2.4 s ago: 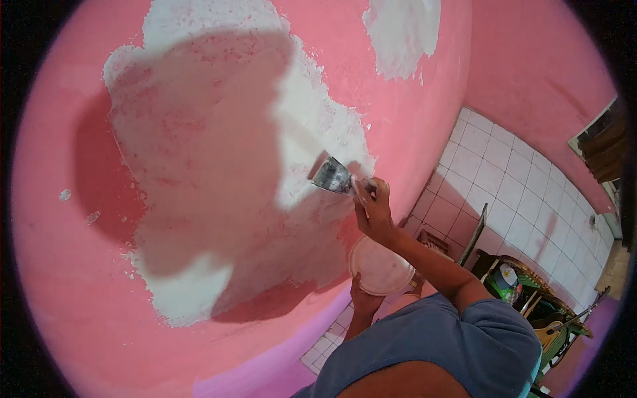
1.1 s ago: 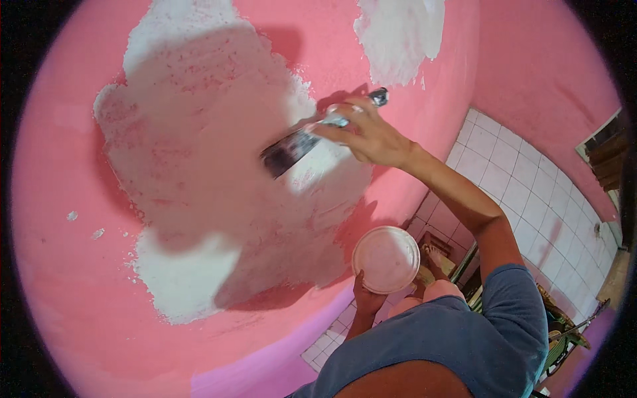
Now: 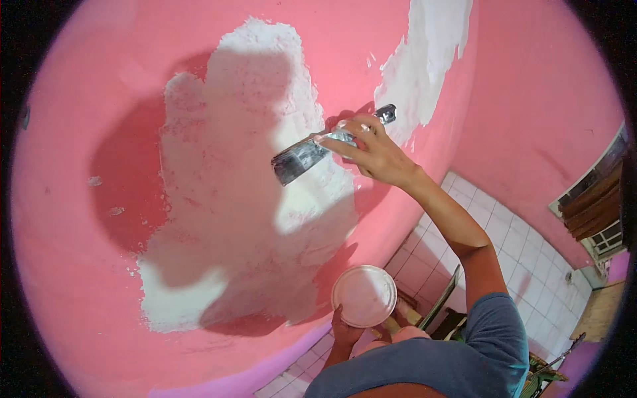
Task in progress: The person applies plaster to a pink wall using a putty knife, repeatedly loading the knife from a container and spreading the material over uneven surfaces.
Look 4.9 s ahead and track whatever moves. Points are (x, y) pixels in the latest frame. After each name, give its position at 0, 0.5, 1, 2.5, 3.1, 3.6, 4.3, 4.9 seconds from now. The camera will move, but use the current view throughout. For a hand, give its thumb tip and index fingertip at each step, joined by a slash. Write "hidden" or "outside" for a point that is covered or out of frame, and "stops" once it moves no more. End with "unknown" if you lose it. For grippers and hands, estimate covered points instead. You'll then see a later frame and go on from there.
metal putty knife with black handle: (323, 145) (328, 120) (333, 132) (317, 149) (324, 163) (322, 154) (358, 153) (370, 168)
right hand: (352, 152)/(325, 139) (357, 133)/(332, 113) (364, 143)/(339, 124) (346, 163)/(319, 149) (351, 178)/(332, 161) (346, 172)/(329, 154) (368, 171)/(360, 153) (381, 183)/(367, 170)

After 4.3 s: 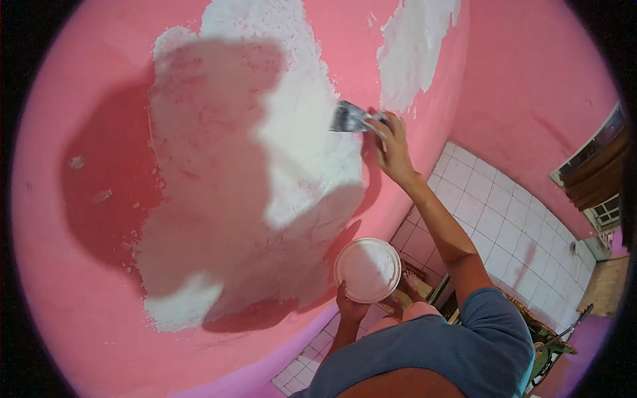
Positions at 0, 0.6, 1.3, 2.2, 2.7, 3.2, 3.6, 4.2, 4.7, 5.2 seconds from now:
metal putty knife with black handle: (360, 119) (373, 136) (390, 141) (292, 117) (321, 101) (346, 84) (334, 123) (356, 126) (340, 101) (336, 143)
right hand: (371, 139)/(362, 119) (385, 151)/(371, 137) (397, 158)/(389, 141) (327, 139)/(301, 123) (354, 123)/(336, 102) (373, 115)/(355, 94) (353, 146)/(337, 127) (368, 148)/(360, 129) (356, 131)/(348, 110) (357, 168)/(349, 148)

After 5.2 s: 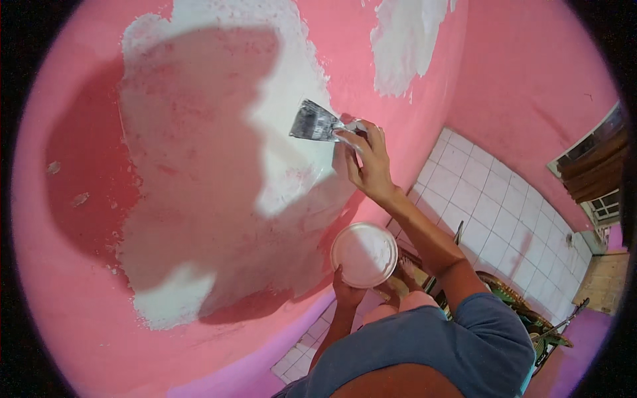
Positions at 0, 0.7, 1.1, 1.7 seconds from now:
metal putty knife with black handle: (331, 126) (322, 135) (325, 158) (348, 134)
right hand: (353, 153)/(346, 132) (345, 157)/(331, 141) (346, 175)/(337, 160) (362, 151)/(357, 141)

